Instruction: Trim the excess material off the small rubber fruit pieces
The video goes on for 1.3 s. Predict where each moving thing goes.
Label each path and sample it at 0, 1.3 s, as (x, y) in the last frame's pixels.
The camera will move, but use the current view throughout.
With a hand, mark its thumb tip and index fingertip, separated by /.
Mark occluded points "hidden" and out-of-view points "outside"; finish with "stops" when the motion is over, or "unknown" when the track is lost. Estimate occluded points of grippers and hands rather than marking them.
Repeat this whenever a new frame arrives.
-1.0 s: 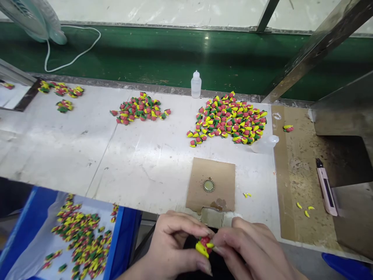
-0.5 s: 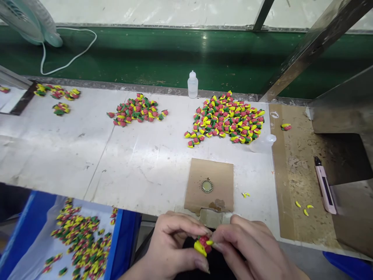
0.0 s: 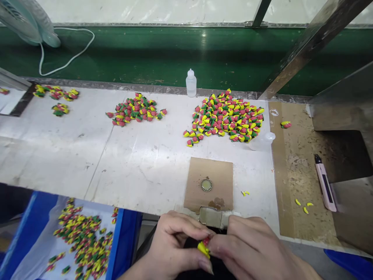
red, yellow and green rubber fruit piece: (205, 247) (224, 264)
left hand: outside/(208, 237) outside/(244, 258)
right hand: (222, 242)/(213, 255) (232, 279)/(194, 266)

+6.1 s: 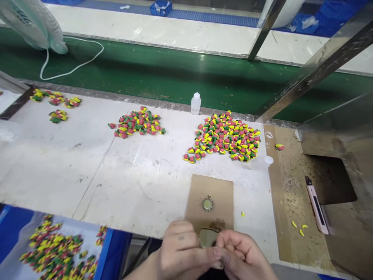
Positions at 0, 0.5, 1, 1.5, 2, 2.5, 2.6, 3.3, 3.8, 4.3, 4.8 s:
red, yellow and green rubber fruit piece: hidden (162, 212) (161, 215) (159, 211) (159, 215) (182, 255) (184, 255) (188, 258) (190, 256) (191, 256) (197, 258)
left hand: (216, 262)/(223, 255) (169, 210)/(172, 208) (170, 220)/(168, 212) (166, 213)/(161, 213) (161, 220)/(159, 212) (178, 272)/(177, 239) (181, 274)/(181, 241) outside/(184, 245) (193, 275)/(188, 243) (194, 272)/(189, 241) (197, 269)/(189, 245)
right hand: (219, 246)/(217, 257) (225, 209)/(208, 209) (224, 208)/(208, 209) (226, 207)/(209, 207) (221, 207)/(206, 210) unknown

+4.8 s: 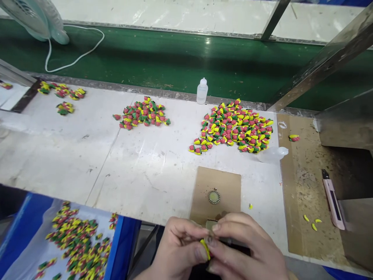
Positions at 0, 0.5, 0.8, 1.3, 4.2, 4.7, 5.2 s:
red, yellow and green rubber fruit piece: (205, 247) (209, 246) (222, 272) outside hidden hidden hidden
red, yellow and green rubber fruit piece: hidden hidden hidden hidden hidden (168, 127) (179, 160)
tiny yellow rubber part: (250, 205) (250, 205) (250, 205) (250, 205) (250, 205) (250, 205) (248, 224)
left hand: (205, 258)/(197, 235) (210, 254)/(201, 241) outside/(221, 256) outside (173, 124)/(172, 119) (174, 129)/(169, 122) (172, 121)/(170, 122)
right hand: (218, 253)/(207, 246) (219, 261)/(212, 243) outside outside unknown

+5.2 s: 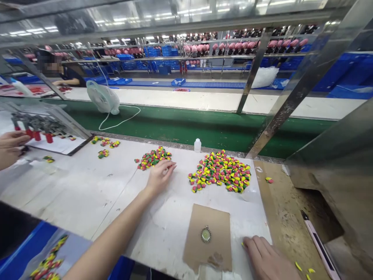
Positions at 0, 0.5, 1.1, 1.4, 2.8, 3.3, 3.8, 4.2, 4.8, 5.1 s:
red, yellow and green rubber fruit piece: (179, 195) (196, 270) (197, 275) (194, 264) (163, 241) (165, 248) (181, 265) (187, 269) stops
tiny yellow rubber part: (233, 260) outside (218, 278) (217, 277) (203, 237) (203, 237) (192, 271) (192, 269) stops
left hand: (176, 166)/(175, 166) outside/(225, 270) outside (207, 274)/(211, 256) (162, 239)/(167, 235) (163, 250)/(165, 246) outside/(179, 256) outside/(190, 258) outside/(191, 260) outside/(191, 260)

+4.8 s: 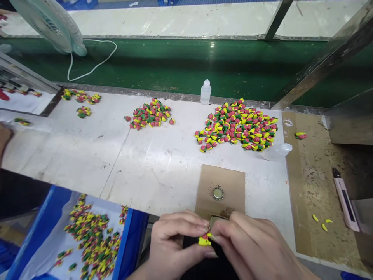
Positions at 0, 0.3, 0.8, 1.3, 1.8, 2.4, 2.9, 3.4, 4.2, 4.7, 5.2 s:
red, yellow and green rubber fruit piece: (205, 239) (206, 242) (196, 228) (193, 228) (201, 235) (206, 238) (209, 241) (215, 253) (237, 270) (237, 279) (235, 271)
tiny yellow rubber part: (210, 235) (212, 238) (227, 198) (215, 216) (208, 231) (211, 242) hidden hidden hidden hidden hidden
left hand: (220, 259)/(209, 234) (222, 265)/(209, 234) (209, 244)/(196, 220) (200, 248)/(191, 219) (213, 259)/(202, 227) (218, 263)/(209, 228) (219, 267)/(206, 226) outside/(208, 239) outside/(258, 266) outside/(261, 279) outside/(243, 263)
right hand: (224, 234)/(217, 244) (225, 236)/(220, 245) (233, 199)/(230, 201) (223, 215)/(219, 221) (219, 227)/(215, 238) (222, 232)/(219, 249) (225, 236)/(209, 243) (225, 243)/(214, 249) (247, 266)/(201, 268) (218, 279)/(215, 279) (232, 269)/(215, 272)

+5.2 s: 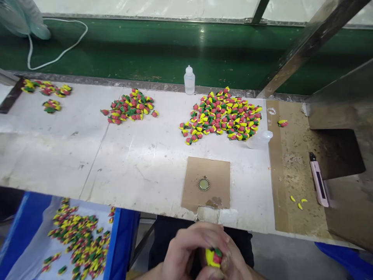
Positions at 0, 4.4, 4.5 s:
left hand: outside/(218, 251) (185, 131)/(174, 141) (180, 141)/(169, 144)
right hand: (213, 256)/(199, 260) outside/(331, 268) (257, 198)/(252, 203)

